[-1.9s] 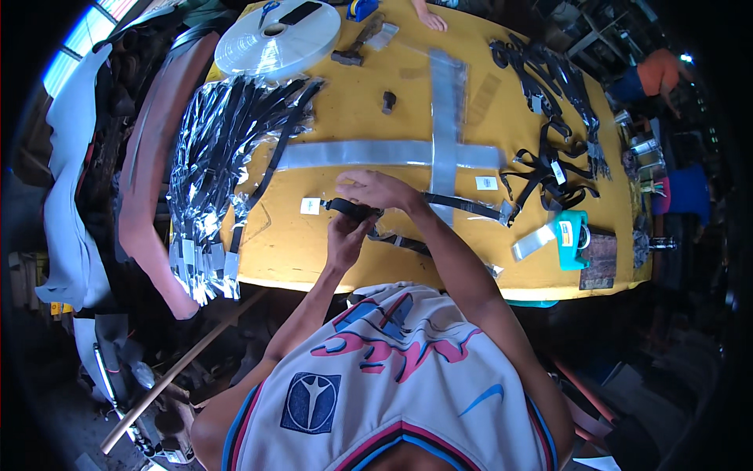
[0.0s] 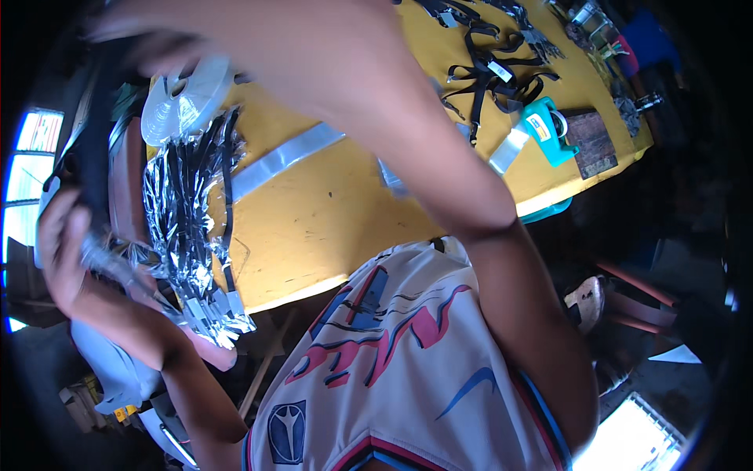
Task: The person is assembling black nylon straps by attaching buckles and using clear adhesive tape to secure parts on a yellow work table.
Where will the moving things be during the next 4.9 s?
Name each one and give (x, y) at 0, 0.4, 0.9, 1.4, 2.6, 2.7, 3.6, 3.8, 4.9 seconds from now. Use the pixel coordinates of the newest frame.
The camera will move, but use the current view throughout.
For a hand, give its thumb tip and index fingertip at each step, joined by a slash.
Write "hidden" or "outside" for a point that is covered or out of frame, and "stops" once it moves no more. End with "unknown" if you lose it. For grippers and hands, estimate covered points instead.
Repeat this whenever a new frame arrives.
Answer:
black Y-shaped suspender strap with tag: (85, 165) (370, 200) (382, 194) (385, 197) (405, 194) (403, 194) (401, 196) stops
left hand: (90, 236)/(89, 220) (364, 204)/(363, 194) (369, 221)/(358, 196) (382, 219)/(377, 194) (420, 203)/(427, 196) (420, 207)/(424, 199) (421, 187)/(421, 188) (407, 188)/(406, 190) (416, 202)/(414, 186)

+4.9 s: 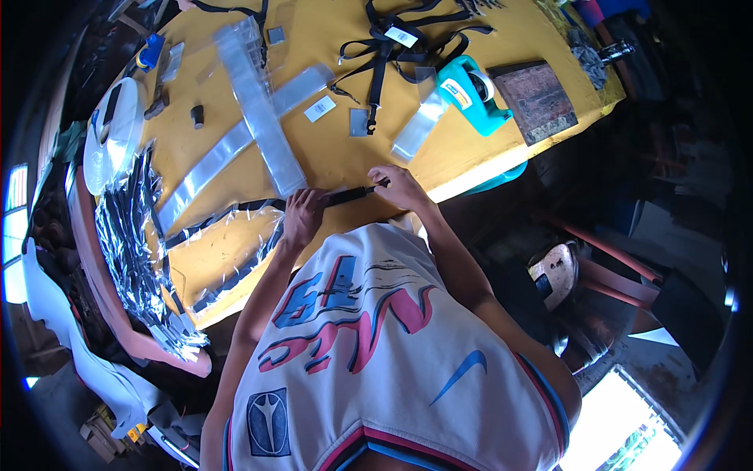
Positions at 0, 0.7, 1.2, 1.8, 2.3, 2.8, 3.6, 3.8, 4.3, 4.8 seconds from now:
short clear plastic sleeve: hidden hidden hidden hidden hidden (417, 139) (411, 125) (417, 122) (417, 115) (421, 114)
left hand: (326, 204)/(322, 188) (342, 226)/(338, 201) (343, 225)/(340, 207) (323, 200)/(327, 189) (334, 213)/(329, 186) (295, 207)/(281, 192) (382, 143)/(376, 133) (413, 130)/(402, 119) (422, 106)/(405, 108) (424, 110)/(405, 118)
right hand: (378, 188)/(372, 177) (378, 188)/(373, 177) (377, 188)/(373, 176) (377, 188)/(374, 177) (385, 178)/(384, 166) (403, 128)/(403, 122) (430, 110)/(436, 94) (429, 116)/(431, 97) (424, 117)/(427, 104) (434, 113)/(434, 99)

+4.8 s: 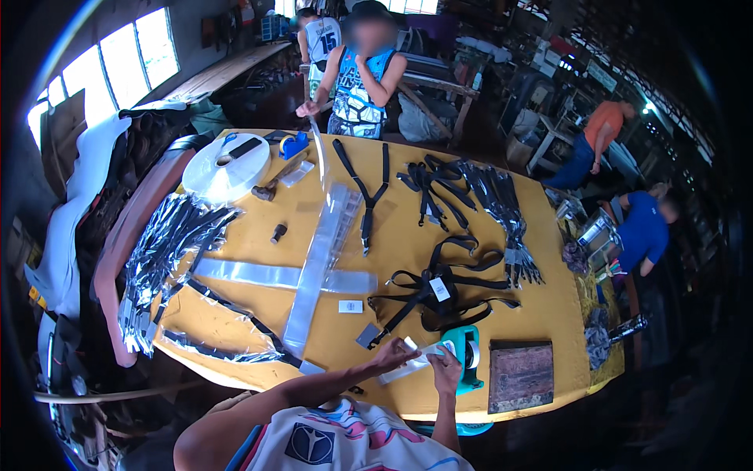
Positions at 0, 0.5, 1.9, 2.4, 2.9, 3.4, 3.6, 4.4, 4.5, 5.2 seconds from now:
short clear plastic sleeve: (418, 353) (421, 354) (416, 361) (428, 352) (462, 314) (467, 323) (468, 333) (450, 333) (445, 330) (410, 333)
left hand: (420, 352)/(406, 350) (417, 387)/(429, 367) (411, 393)/(421, 365) (414, 393)/(424, 360) (416, 364)/(419, 338) (415, 333)/(421, 332) (415, 340)/(420, 339) (385, 326)/(382, 334) (377, 327)/(374, 335) (354, 306)/(351, 324)
right hand: (428, 357)/(436, 346) (442, 350)/(439, 349) (430, 361)/(428, 360) (450, 348)/(444, 349) (474, 325)/(463, 321) (488, 330)/(478, 325) (505, 336)/(496, 331) (485, 345)/(476, 341) (478, 343)/(471, 343) (450, 348)/(456, 337)

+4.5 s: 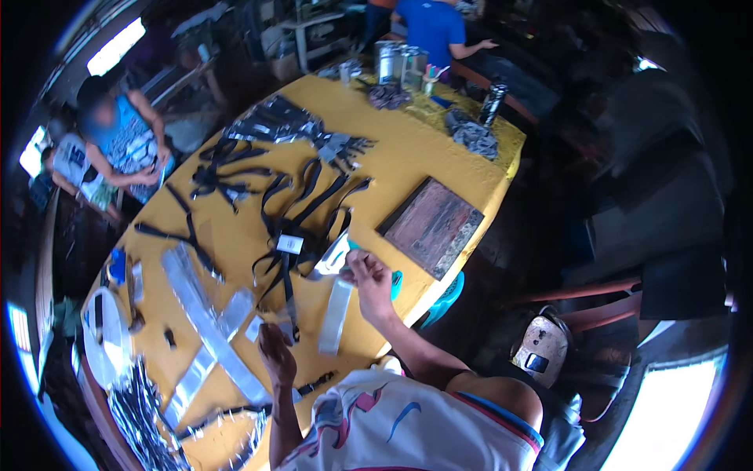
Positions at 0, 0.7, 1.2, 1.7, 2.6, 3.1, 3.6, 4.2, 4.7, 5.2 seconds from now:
short clear plastic sleeve: (318, 273) (294, 307) (288, 341) (307, 352) (335, 366) (332, 381) (331, 377) (332, 374) (327, 373) (327, 380)
left hand: (272, 327)/(280, 334) (238, 337)/(255, 347) (264, 345)/(264, 343) (294, 357)/(293, 354) (308, 380)/(301, 372) (303, 391)/(295, 381) (300, 390)/(294, 381) (301, 390)/(295, 381) (303, 393)/(296, 383) (305, 395)/(299, 385)
right hand: (353, 255)/(348, 259) (336, 282)/(331, 269) (365, 294)/(356, 269) (309, 357)/(297, 342) (342, 369)/(338, 351) (332, 385)/(330, 367) (332, 375)/(329, 361) (333, 374)/(329, 359) (329, 373)/(327, 361) (327, 383)/(319, 367)

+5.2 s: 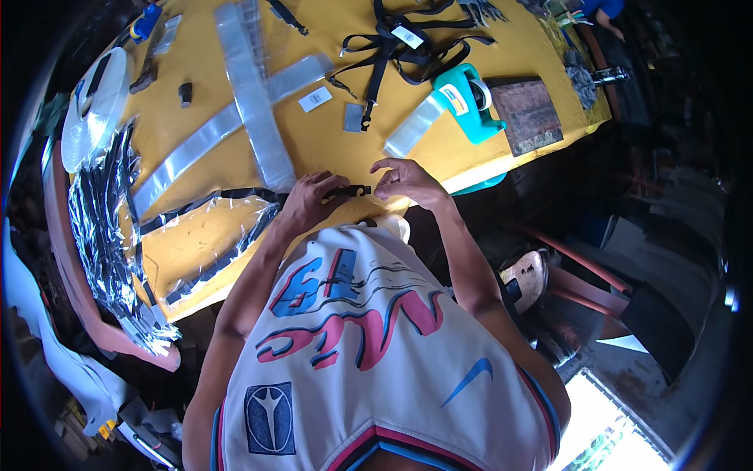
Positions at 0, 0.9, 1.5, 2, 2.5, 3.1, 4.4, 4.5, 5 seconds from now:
black Y-shaped suspender strap with tag: (286, 199) (277, 197) (273, 198) (273, 202) (270, 201) (271, 203) (275, 200) (277, 200) (281, 199)
short clear plastic sleeve: (378, 191) (353, 192) (354, 188) (354, 185) (354, 188) (365, 187) stops
left hand: (344, 200)/(344, 185) (329, 196)/(333, 188) (303, 204)/(297, 199) (322, 203)/(319, 193) (313, 190)/(322, 177) (325, 212)/(329, 204) (318, 197)/(322, 189) (315, 192)/(319, 185) (334, 211)/(330, 196)
right hand: (379, 194)/(372, 173) (357, 197)/(348, 177) (357, 193)/(352, 175) (359, 192)/(352, 174) (358, 195)/(351, 176) (371, 193)/(365, 176) stops

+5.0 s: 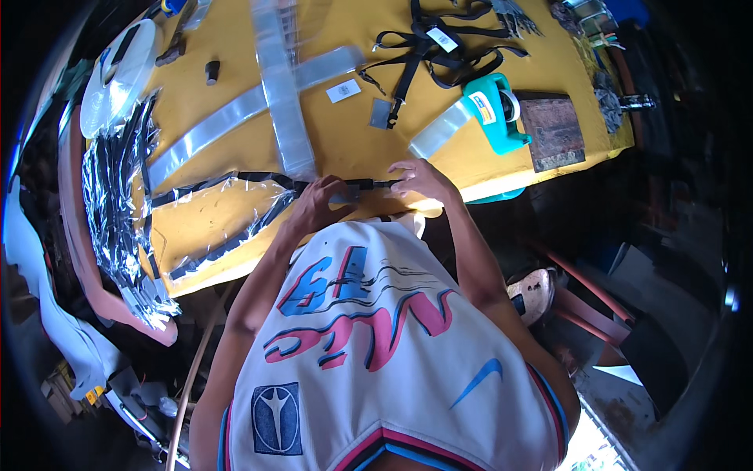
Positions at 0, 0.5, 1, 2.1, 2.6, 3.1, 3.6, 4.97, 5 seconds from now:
black Y-shaped suspender strap with tag: (300, 187) (293, 186) (280, 200) (325, 200) (322, 197) (322, 195) (326, 193) (320, 186) (320, 185)
short clear plastic sleeve: (387, 185) (396, 172) (396, 152) (424, 169) stops
left hand: (351, 205)/(348, 190) (309, 208)/(298, 174) (295, 200)/(293, 194) (190, 222)/(188, 243) (174, 195)/(171, 198) (191, 196)/(181, 181) (195, 207)/(195, 202) (377, 183)/(375, 173) (375, 182)/(373, 173)
right hand: (394, 189)/(390, 175) (403, 172)/(397, 165) (406, 153)/(402, 150) (433, 163)/(432, 168) (433, 167)/(431, 174) (433, 166)/(431, 172) (432, 167)/(431, 174) (431, 181)/(425, 162) (431, 181)/(425, 161)

